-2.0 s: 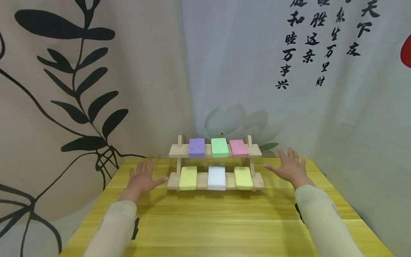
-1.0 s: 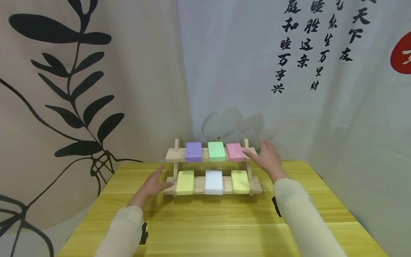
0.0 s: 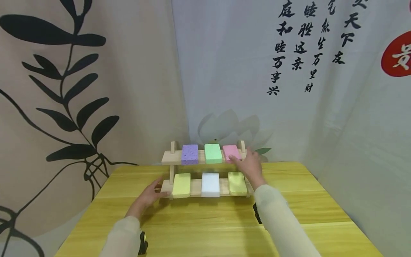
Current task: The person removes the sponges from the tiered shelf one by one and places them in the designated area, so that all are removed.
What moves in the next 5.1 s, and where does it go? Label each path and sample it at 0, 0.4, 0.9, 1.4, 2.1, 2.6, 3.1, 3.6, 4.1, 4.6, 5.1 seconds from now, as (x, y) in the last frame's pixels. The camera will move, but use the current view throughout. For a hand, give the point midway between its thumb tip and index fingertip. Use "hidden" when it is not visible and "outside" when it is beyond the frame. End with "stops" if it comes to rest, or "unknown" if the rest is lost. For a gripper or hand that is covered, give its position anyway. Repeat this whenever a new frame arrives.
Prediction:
pink sponge: (231, 152) (231, 153) (232, 153) (234, 153) (246, 149) (261, 148) (272, 160) (271, 174) (266, 180) stops
right hand: (236, 151) (231, 156) (230, 158) (231, 158) (243, 153) (258, 153) (270, 165) (269, 179) (265, 185) (264, 187) (266, 184)

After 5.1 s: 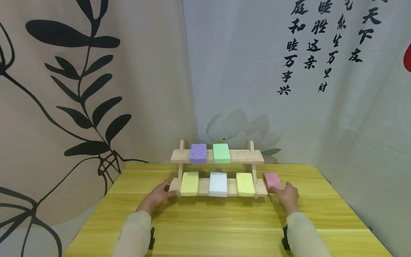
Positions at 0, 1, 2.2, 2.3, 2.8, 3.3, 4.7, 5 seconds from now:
green sponge: (222, 153) (222, 153) (222, 153) (222, 153) (222, 153) (221, 152) (229, 148) (235, 146)
right hand: (275, 185) (270, 159) (232, 151) (230, 152) (220, 155) (217, 157) (227, 153) (232, 150)

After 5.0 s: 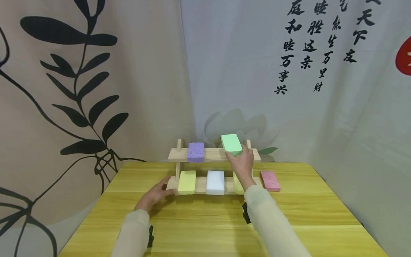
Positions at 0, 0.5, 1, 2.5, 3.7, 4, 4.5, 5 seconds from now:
green sponge: (232, 144) (244, 139) (270, 136) (289, 163) (289, 176) (288, 177) stops
right hand: (229, 149) (242, 143) (266, 141) (288, 169) (288, 179) (287, 181) (286, 185) (288, 185)

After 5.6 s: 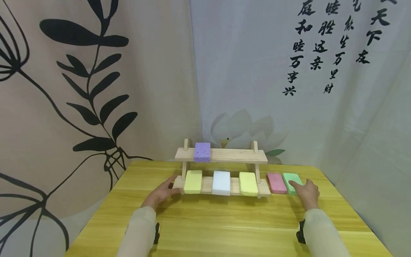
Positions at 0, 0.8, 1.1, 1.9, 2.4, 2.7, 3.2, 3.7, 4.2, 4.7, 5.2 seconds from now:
purple sponge: (202, 152) (202, 152) (202, 152) (202, 152) (202, 152) (202, 152) (202, 152) (203, 151) (204, 151) (209, 149) (221, 147)
right hand: (295, 180) (283, 162) (276, 156) (246, 148) (222, 152) (211, 154) (202, 155) (197, 155) (200, 156) (207, 155) (220, 151)

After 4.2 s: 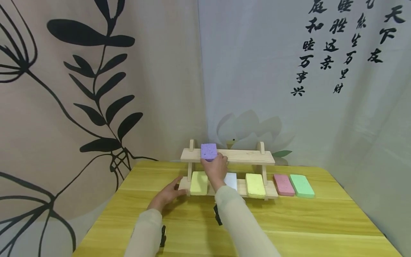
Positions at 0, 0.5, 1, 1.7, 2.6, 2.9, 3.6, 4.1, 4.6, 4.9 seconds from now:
purple sponge: (209, 152) (215, 150) (228, 148) (264, 146) (311, 151) (318, 158) (328, 175) (327, 182) (327, 187) (325, 187)
right hand: (205, 157) (213, 156) (226, 152) (262, 151) (308, 156) (316, 162) (328, 179) (327, 185) (326, 189) (326, 190)

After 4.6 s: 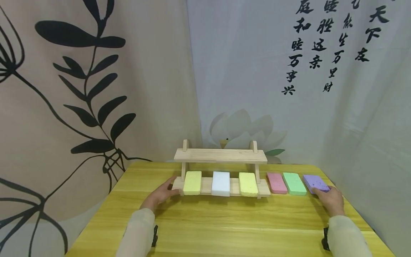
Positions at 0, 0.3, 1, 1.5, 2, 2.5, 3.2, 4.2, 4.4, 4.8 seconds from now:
right hand: (317, 187) (317, 188) (315, 181) (301, 175) (284, 174) (266, 177) (249, 185) (245, 188) (245, 189) (249, 191)

